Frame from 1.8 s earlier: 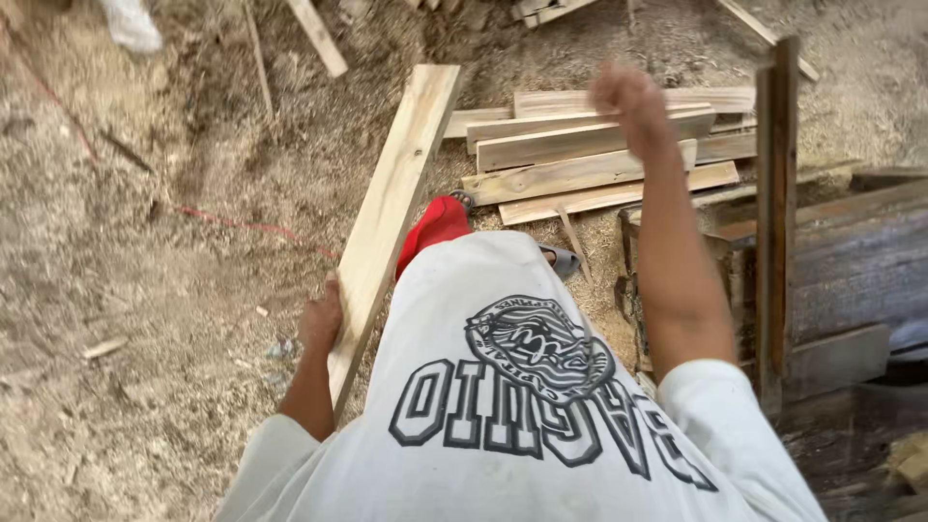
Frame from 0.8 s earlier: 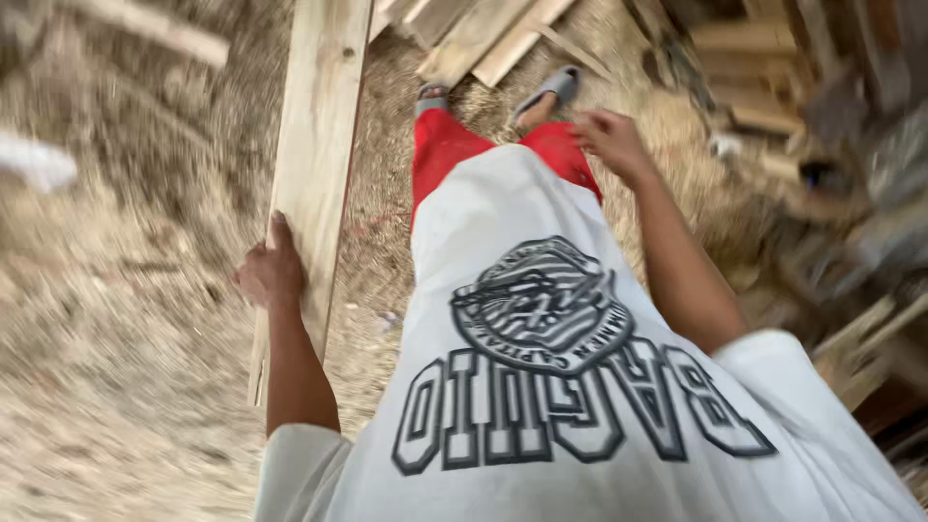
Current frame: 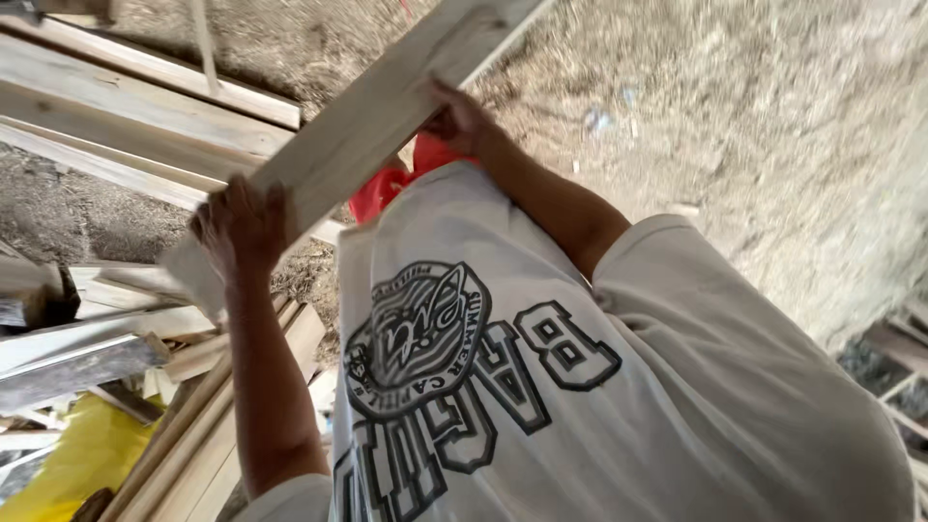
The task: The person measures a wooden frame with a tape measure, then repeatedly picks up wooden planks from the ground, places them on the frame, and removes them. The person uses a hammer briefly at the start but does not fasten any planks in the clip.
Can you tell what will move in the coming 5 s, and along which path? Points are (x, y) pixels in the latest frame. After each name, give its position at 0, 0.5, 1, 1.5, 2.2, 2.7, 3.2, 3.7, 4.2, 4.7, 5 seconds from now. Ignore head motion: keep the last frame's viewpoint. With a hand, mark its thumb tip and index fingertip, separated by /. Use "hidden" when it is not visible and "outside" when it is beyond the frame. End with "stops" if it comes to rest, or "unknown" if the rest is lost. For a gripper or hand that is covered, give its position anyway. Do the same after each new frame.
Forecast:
pale wooden plank: (362, 133) (657, 45) (657, 45) (657, 45) hidden hidden hidden hidden hidden hidden hidden
pale wooden plank: (141, 113) (141, 113) (141, 113) (327, 207) (273, 133) (379, 54) (232, 114) (156, 106) (164, 17) (125, 110) (116, 100)
left hand: (281, 184)/(250, 191) (406, 193)/(399, 203) (437, 205)/(455, 216) (388, 194)/(386, 209) (472, 101)/(491, 98) (305, 66)/(364, 23) (267, 166)/(265, 151) (205, 158)/(206, 149) (187, 68)/(200, 57) (254, 160)/(248, 152) (274, 151)/(292, 143)
right hand: (426, 64)/(404, 85) (673, 125)/(655, 139) (643, 150)/(643, 90) (719, 70)/outside (468, 76)/(462, 60) outside outside outside outside outside outside

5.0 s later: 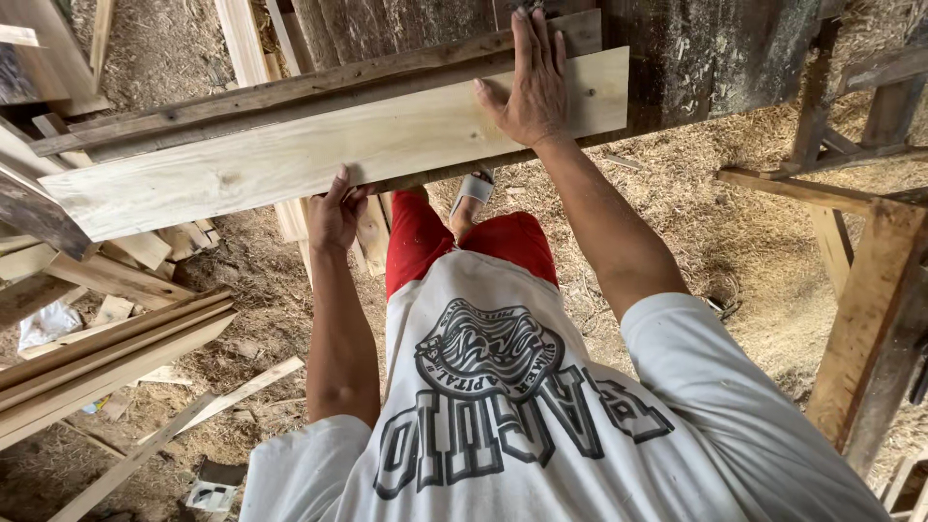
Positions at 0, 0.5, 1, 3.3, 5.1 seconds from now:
pale wooden plank: (348, 142) (341, 111) (327, 69) (343, 63) (484, 57)
dark wooden sliding saw fence: (326, 87) (312, 43) outside hidden (456, 113)
left hand: (340, 173)/(354, 178) (341, 137)/(352, 145) (332, 94)/(341, 106) (329, 117)/(347, 115) unknown
right hand: (473, 77)/(520, 5) (481, 34)/outside outside unknown

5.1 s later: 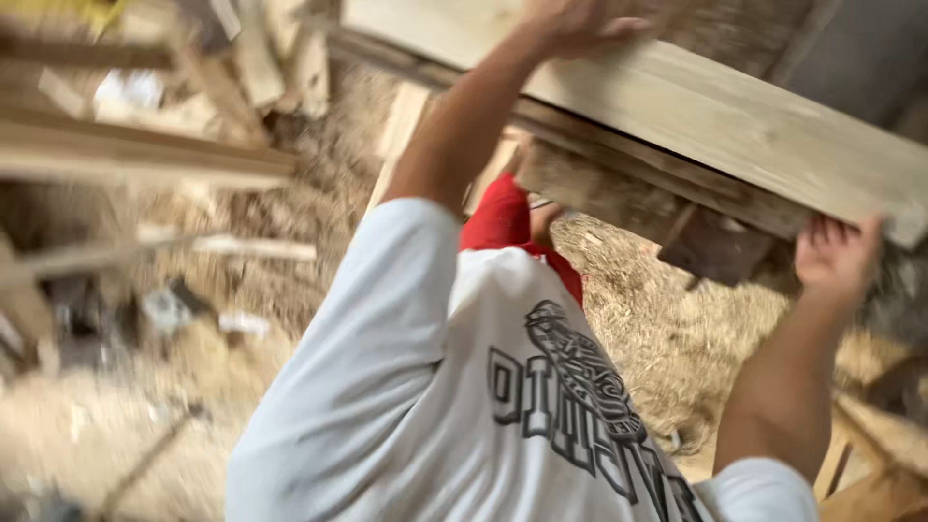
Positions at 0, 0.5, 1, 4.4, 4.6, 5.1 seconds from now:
pale wooden plank: (638, 101) (637, 97) (541, 67) outside (544, 54) (909, 110)
dark wooden sliding saw fence: (594, 142) (579, 141) (508, 130) (553, 21) (527, 114) (533, 70)
right hand: (893, 200)/(849, 198) (878, 213)/(843, 210) (689, 217)/(755, 193) (704, 123)/(780, 59) (665, 184)/(725, 139) (663, 210)/(689, 173)

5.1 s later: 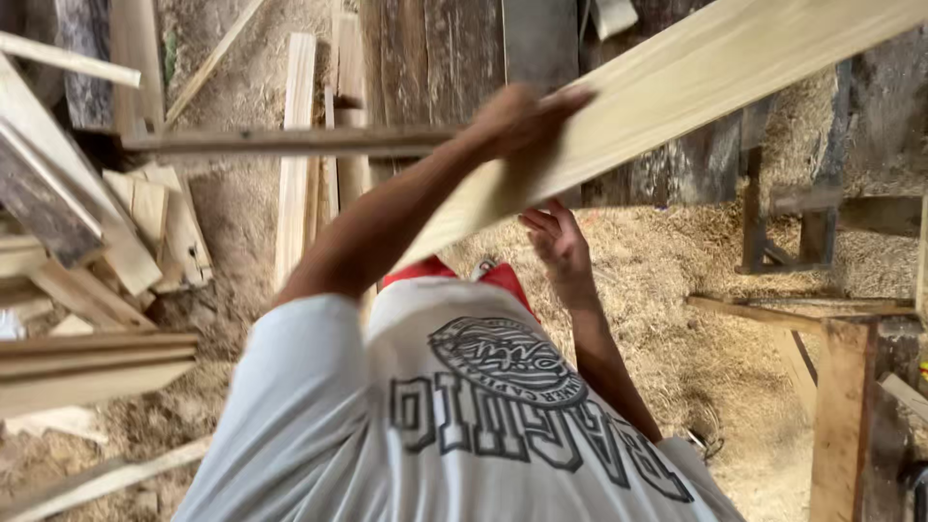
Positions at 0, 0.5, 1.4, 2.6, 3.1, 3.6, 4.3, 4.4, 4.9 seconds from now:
pale wooden plank: (638, 104) (685, 216) (707, 149) outside stops
pale wooden plank: (331, 174) (331, 174) (331, 174) (331, 174) (331, 174) (340, 253) (352, 349) (360, 387) (409, 345)
left hand: (574, 103)/(539, 137) (697, 165)/(671, 180) (359, 256)/(355, 263) (316, 338)/(307, 336) (339, 378)/(321, 390) unknown
right hand: (541, 241)/(545, 210) (710, 421)/(674, 367) (747, 309)/(737, 286) (397, 451)/(394, 440) outside outside (476, 422)/(482, 418) (511, 445)/(525, 424) (672, 408)/(666, 385)

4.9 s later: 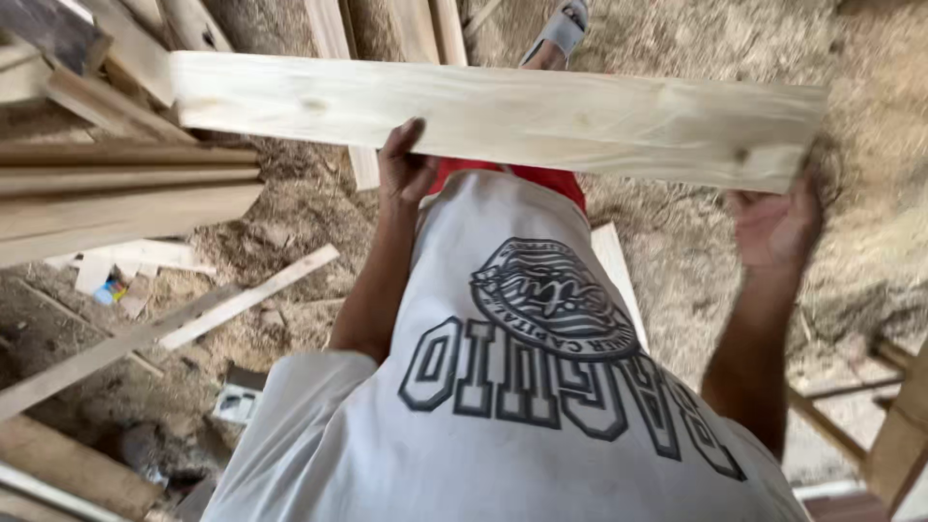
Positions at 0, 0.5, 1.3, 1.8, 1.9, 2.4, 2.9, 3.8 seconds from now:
pale wooden plank: (493, 116) (386, 24) outside outside outside outside outside outside
left hand: (399, 125)/(408, 117) (300, 57)/(308, 48) (346, 10)/(358, 5) (377, 3)/(384, 2) (363, 15)/(381, 5) (307, 13)/(317, 4) outside outside
right hand: (796, 157)/(786, 135) outside outside outside outside outside outside outside

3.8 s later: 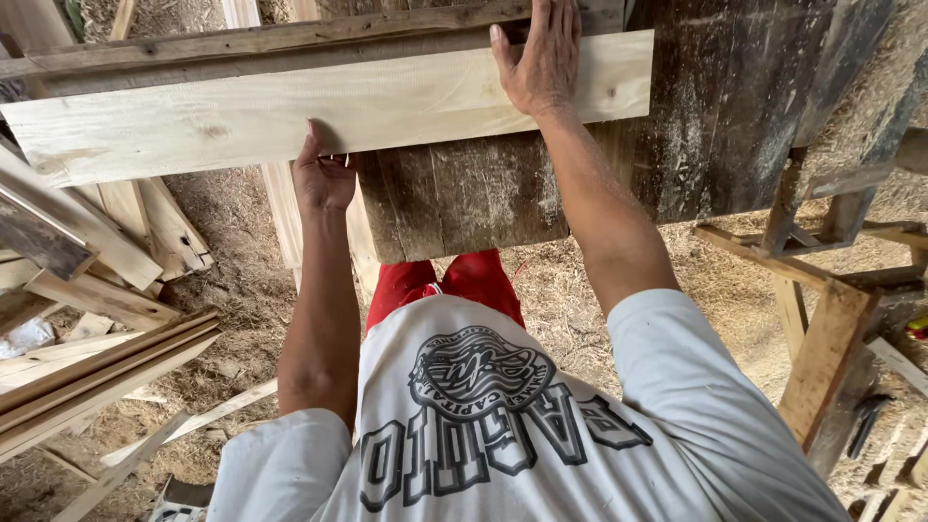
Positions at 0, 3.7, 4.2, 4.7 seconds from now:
pale wooden plank: (334, 107) (425, 102) (501, 96) (404, 148)
dark wooden sliding saw fence: (312, 43) (365, 186) (454, 172) (378, 207)
right hand: (485, 18)/outside (734, 62)/(708, 66) (743, 88)/(713, 102) (600, 204)/(644, 134)

